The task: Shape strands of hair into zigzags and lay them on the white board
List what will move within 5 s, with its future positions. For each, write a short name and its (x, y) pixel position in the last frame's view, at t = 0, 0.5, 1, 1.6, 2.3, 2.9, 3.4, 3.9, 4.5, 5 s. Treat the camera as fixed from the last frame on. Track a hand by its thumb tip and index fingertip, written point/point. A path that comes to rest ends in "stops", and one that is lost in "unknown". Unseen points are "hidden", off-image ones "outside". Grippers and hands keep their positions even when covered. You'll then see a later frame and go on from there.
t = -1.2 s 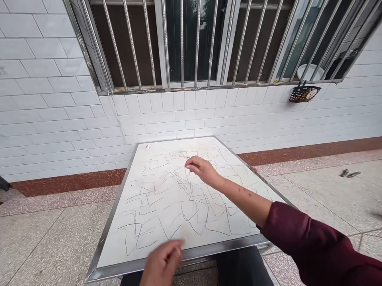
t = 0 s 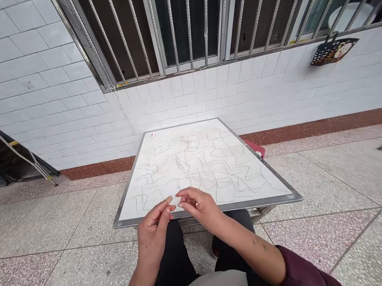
thin dark hair strand: (175, 203) (172, 205) (170, 213) (169, 220) (172, 220) (172, 219) (172, 220) (172, 221) (171, 224) (170, 220)
left hand: (172, 207)/(170, 199) (140, 206)/(148, 198) (164, 207)/(168, 200) (163, 207)/(163, 202) (168, 213)/(167, 206) (171, 213)/(169, 206) (171, 213)/(170, 206) (169, 214)/(169, 208) (169, 215)/(171, 214) (168, 216)/(170, 211)
right hand: (180, 204)/(176, 199) (176, 208)/(175, 209) (172, 214)/(172, 216) (172, 223)/(172, 227) (173, 222)/(173, 228) (173, 222)/(173, 227) (173, 222)/(174, 227) (172, 225)/(174, 228) (172, 228)/(173, 232) (174, 225)/(175, 231)

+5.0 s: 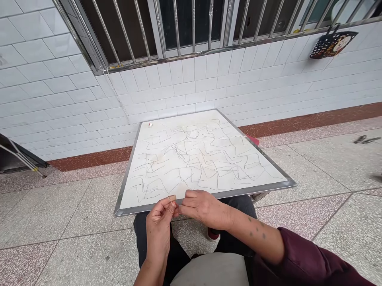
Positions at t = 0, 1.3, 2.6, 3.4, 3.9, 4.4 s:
thin dark hair strand: (177, 207) (181, 206) (182, 207) (177, 198) (178, 199) (178, 203)
left hand: (175, 202)/(175, 197) (178, 203)/(177, 197) (181, 205)/(179, 204) (166, 202)/(166, 198) (169, 202)/(173, 198) (170, 202)/(174, 204)
right hand: (183, 211)/(182, 216) (183, 203)/(182, 204) (186, 212)/(186, 210) (191, 198)/(190, 198) (187, 201)/(187, 201) (186, 205)/(186, 203)

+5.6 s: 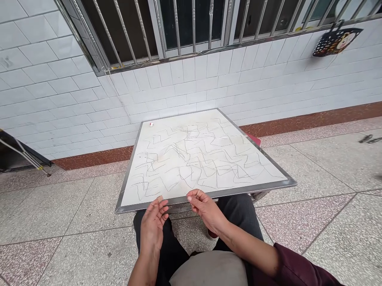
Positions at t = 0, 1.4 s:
thin dark hair strand: (182, 200) (176, 209)
left hand: (159, 201)/(161, 198) (174, 202)/(175, 198)
right hand: (188, 197)/(189, 197) (178, 210)/(179, 211)

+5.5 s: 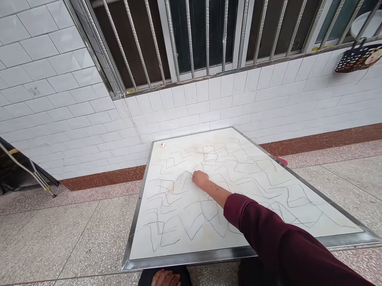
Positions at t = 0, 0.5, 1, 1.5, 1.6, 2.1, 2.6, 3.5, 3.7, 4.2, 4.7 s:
thin dark hair strand: (191, 176) (197, 166) (204, 187) (205, 246) (202, 257) (202, 274) outside outside outside outside outside
right hand: (191, 179)/(193, 177) (198, 164)/(198, 166) (208, 191)/(207, 191) (210, 251)/(206, 253) (209, 262)/(203, 258) (208, 281)/(203, 276) outside outside outside outside outside

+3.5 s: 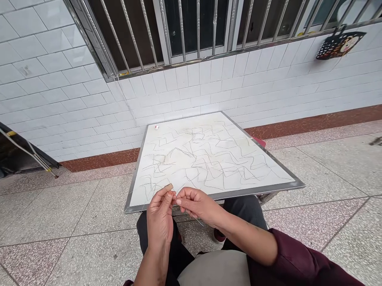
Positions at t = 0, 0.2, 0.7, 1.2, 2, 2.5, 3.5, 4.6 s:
thin dark hair strand: (177, 202) (176, 206) (176, 204) (177, 204) (179, 204) (182, 202) (184, 198) (183, 202)
left hand: (171, 192)/(168, 186) (169, 192)/(167, 187) (169, 192)/(167, 190) (173, 194)/(172, 189) (179, 195)/(179, 193) (180, 195)/(180, 194) (184, 197)/(186, 195) (179, 195)/(180, 195)
right hand: (175, 200)/(179, 204) (175, 205)/(178, 209) (177, 205)/(178, 209) (180, 207)/(176, 209) (184, 208)/(183, 214) (187, 207)/(185, 212) (187, 208)/(182, 213) (186, 202)/(185, 203)

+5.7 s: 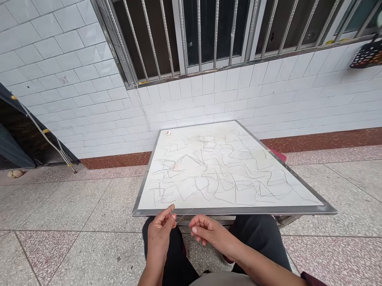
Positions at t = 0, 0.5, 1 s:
left hand: (177, 213)/(174, 206) (186, 216)/(183, 208) (186, 216)/(184, 210)
right hand: (191, 228)/(192, 229) (192, 220)/(192, 225) (192, 222)/(188, 224)

